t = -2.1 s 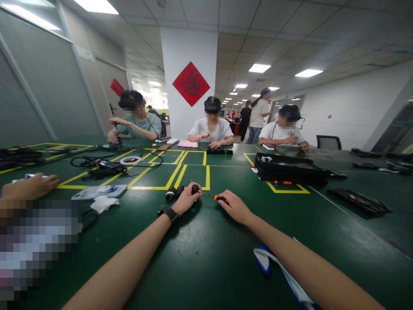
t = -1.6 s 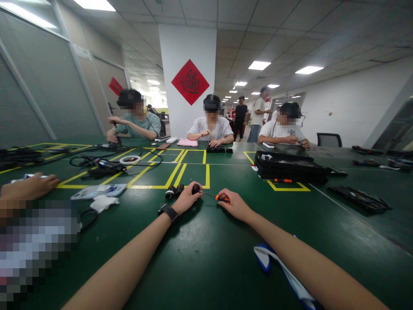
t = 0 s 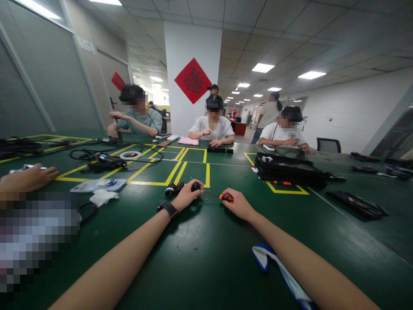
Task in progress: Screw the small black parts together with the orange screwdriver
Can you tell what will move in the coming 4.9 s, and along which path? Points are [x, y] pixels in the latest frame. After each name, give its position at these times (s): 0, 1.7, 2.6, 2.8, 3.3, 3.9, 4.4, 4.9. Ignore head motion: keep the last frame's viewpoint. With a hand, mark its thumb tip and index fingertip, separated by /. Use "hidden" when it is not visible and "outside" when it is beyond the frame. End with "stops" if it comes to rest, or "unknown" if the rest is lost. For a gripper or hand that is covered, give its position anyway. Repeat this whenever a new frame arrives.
orange and black screwdriver: [223, 197] [240, 205] stops
small black cylindrical part: [196, 187] [330, 201] [334, 202] stops
left hand: [203, 192]/[203, 186] [207, 198]/[201, 193] [205, 197]/[201, 197] [205, 197]/[201, 199] [206, 197]/[199, 198] [201, 200]/[197, 200] [209, 195]/[208, 199] [208, 196]/[210, 191]
right hand: [225, 202]/[222, 198] [327, 202]/[333, 197] [209, 199]/[207, 197] [209, 204]/[207, 200] [210, 201]/[208, 199] [210, 202]/[208, 198] [210, 195]/[208, 195] [210, 197]/[209, 196]

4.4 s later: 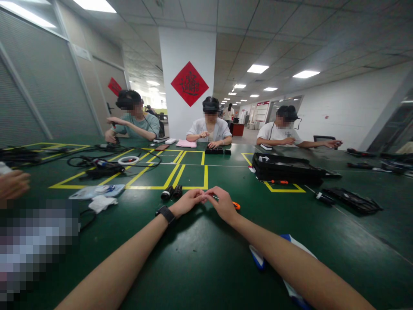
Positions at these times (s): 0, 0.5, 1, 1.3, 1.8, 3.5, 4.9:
left hand: [207, 196]/[206, 201] [206, 198]/[207, 193] [194, 191]/[196, 179] [192, 191]/[192, 183] [190, 188]/[187, 186] [189, 187]/[186, 187] [190, 187]/[184, 192]
right hand: [207, 197]/[206, 197] [207, 199]/[206, 198] [229, 184]/[228, 184] [300, 189]/[300, 188] [333, 199]/[334, 199] [324, 197]/[327, 196] [323, 194]/[327, 196]

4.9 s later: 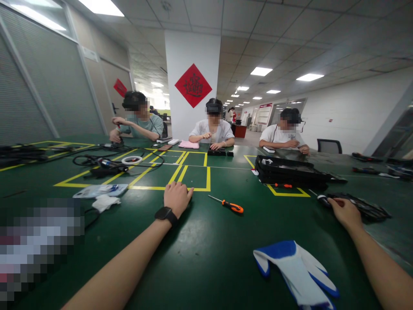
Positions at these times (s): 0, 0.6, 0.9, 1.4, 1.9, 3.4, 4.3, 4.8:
orange and black screwdriver: [229, 205] [229, 205] [229, 205] [228, 204] [228, 198] [222, 196] [221, 199] [223, 199]
small black cylindrical part: hidden [192, 195] [193, 194] [201, 192] [206, 195] [202, 192] [202, 193] [202, 189]
left hand: [193, 189]/[187, 194] [198, 198]/[194, 196] [198, 195]/[198, 194] [203, 190]/[204, 192] [212, 198]/[211, 192] [204, 184]/[207, 184] [206, 185]/[208, 185] [208, 190]/[208, 189]
right hand: [328, 199]/[333, 201] [330, 199]/[335, 200] [339, 198]/[341, 197] [239, 205]/[239, 200] [222, 197]/[223, 203] [223, 200]/[219, 202] [222, 203]/[219, 201] [224, 203]/[222, 199]

